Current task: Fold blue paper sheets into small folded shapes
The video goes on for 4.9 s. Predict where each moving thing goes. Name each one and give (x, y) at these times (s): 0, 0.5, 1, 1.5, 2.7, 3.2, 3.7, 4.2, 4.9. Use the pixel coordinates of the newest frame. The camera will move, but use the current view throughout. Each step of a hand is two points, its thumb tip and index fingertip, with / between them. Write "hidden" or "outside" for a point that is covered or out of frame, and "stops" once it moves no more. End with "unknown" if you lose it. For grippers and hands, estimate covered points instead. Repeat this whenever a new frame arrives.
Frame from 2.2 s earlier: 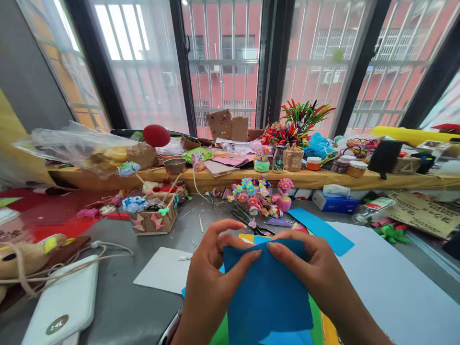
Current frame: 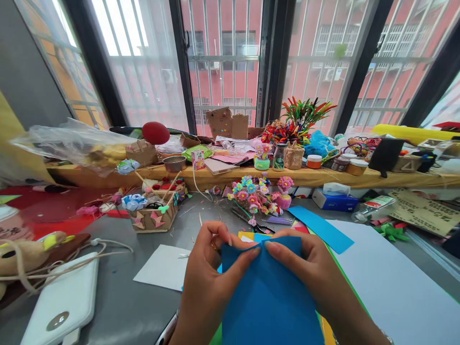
blue paper sheet: (269, 290) (267, 282) (271, 288) (267, 286) (267, 279) (265, 270) (272, 273) (263, 257) (263, 259)
left hand: (255, 246)/(229, 243) (257, 245)/(231, 225) (257, 245)/(229, 234) (259, 244)/(230, 229) (258, 242)/(230, 224) (256, 239)/(231, 215) (259, 242)/(235, 223) (258, 240)/(235, 217) (259, 239)/(235, 216)
right hand: (265, 241)/(265, 249) (266, 244)/(268, 251) (266, 242)/(266, 252) (266, 240)/(266, 249) (267, 239)/(271, 251) (267, 239)/(265, 244) (268, 236)/(267, 245) (271, 237)/(267, 239) (269, 236)/(265, 239)

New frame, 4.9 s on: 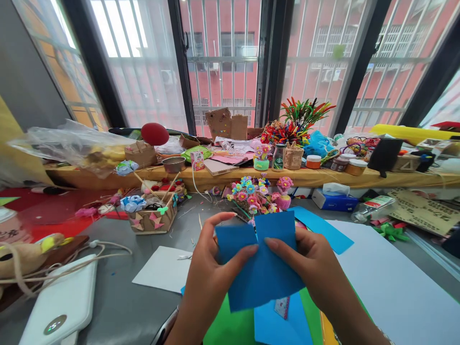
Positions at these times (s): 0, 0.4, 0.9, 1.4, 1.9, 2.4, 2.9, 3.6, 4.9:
blue paper sheet: (262, 261) (263, 257) (258, 250) (260, 249) (259, 247) (255, 240) (257, 241) (258, 243) (254, 230)
left hand: (258, 240)/(233, 217) (259, 244)/(235, 220) (258, 241)/(233, 219) (259, 246)/(234, 221) (256, 241)/(228, 221) (257, 240)/(235, 219) (257, 238)/(233, 221) (259, 242)/(235, 218) (250, 236)/(225, 209)
right hand: (267, 238)/(264, 240) (269, 238)/(264, 242) (267, 238)/(263, 239) (268, 241)/(261, 239) (264, 243)/(258, 243) (264, 242)/(258, 244) (264, 241)/(258, 244) (264, 244)/(257, 249) (266, 265)/(259, 246)

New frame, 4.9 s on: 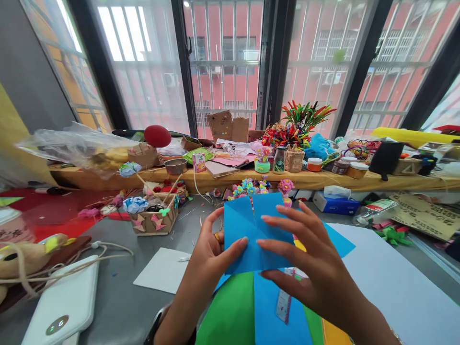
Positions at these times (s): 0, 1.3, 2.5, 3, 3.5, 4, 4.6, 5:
blue paper sheet: (256, 233) (263, 265) (267, 264) (268, 265) (267, 267) (269, 263) (259, 292) (266, 287)
left hand: (252, 239)/(227, 211) (254, 259)/(258, 258) (254, 260)/(262, 257) (255, 261)/(263, 259) (255, 260)/(264, 255) (257, 257)/(262, 258) (261, 256)/(262, 260) (268, 254)/(247, 222)
right hand: (267, 268)/(261, 248) (269, 260)/(263, 265) (270, 251)/(265, 259) (270, 251)/(269, 263) (270, 253)/(266, 263) (268, 251)/(265, 260) (267, 260)/(267, 264) (272, 256)/(275, 260)

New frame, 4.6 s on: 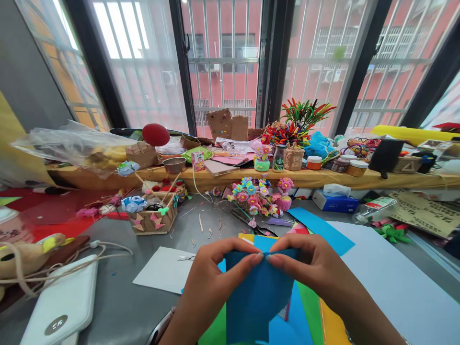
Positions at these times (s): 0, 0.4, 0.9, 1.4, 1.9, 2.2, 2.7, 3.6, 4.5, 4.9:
blue paper sheet: (259, 290) (266, 286) (268, 292) (266, 292) (265, 290) (265, 288) (263, 286) (264, 276) (264, 271) (267, 280)
left hand: (261, 255)/(261, 259) (267, 253)/(246, 221) (266, 252)/(240, 223) (267, 253)/(241, 220) (265, 254)/(241, 218) (261, 249)/(237, 218) (261, 249)/(236, 218) (264, 250)/(236, 217) (260, 249)/(236, 218) (258, 245)/(231, 222)
right hand: (267, 259)/(266, 262) (272, 255)/(275, 258) (271, 254)/(272, 259) (269, 262)/(272, 265) (269, 257)/(272, 257) (271, 258)/(278, 264) (268, 251)/(277, 260) (266, 251)/(264, 249) (266, 251)/(269, 255) (266, 248)/(264, 253)

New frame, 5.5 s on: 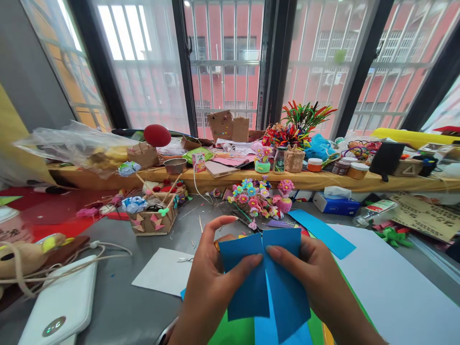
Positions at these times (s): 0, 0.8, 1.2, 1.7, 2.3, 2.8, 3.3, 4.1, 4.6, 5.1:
blue paper sheet: (269, 280) (266, 264) (266, 270) (268, 272) (275, 272) (271, 269) (272, 263) (273, 267) (297, 256) (293, 229)
small blue paper piece: hidden hidden hidden hidden hidden hidden hidden hidden (244, 273) (213, 274)
left hand: (262, 249)/(235, 221) (262, 250)/(236, 222) (261, 248)/(236, 224) (261, 250)/(236, 226) (263, 250)/(234, 230) (261, 250)/(229, 228) (262, 250)/(235, 223) (261, 253)/(236, 224) (258, 249)/(223, 227) (219, 255)/(222, 246)
right hand: (268, 247)/(266, 252) (268, 247)/(267, 248) (267, 247)/(267, 249) (267, 248)/(265, 250) (267, 246)/(265, 253) (267, 249)/(264, 250) (268, 250)/(266, 250) (265, 256)/(269, 260) (278, 239)/(282, 246) (290, 220)/(283, 222)

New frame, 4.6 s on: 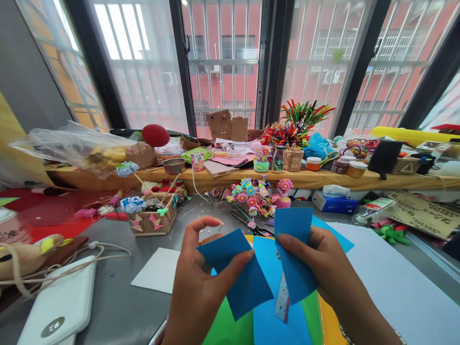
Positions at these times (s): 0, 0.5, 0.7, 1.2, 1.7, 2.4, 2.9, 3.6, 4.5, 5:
blue paper sheet: (295, 254) (291, 227) (292, 226) (268, 241) (254, 242) (248, 228) (253, 225) (239, 225) (237, 229) (271, 278)
small blue paper piece: (241, 271) (211, 273) (192, 270) (184, 275) stops
left hand: (256, 247)/(221, 226) (217, 254)/(220, 245) (198, 253)/(202, 249) (260, 249)/(259, 258) (237, 248)/(235, 256) (232, 226)/(212, 201) (246, 231)/(236, 222) (238, 227)/(228, 218) (233, 225)/(230, 224) (272, 269)/(277, 257)
right hand: (276, 237)/(279, 245) (287, 218)/(280, 221) (284, 218)/(282, 224) (265, 228)/(256, 237) (275, 227)/(272, 233) (267, 243)/(270, 205) (269, 233)/(265, 226) (269, 249)/(248, 237) (245, 276)/(237, 239) (268, 250)/(268, 247)

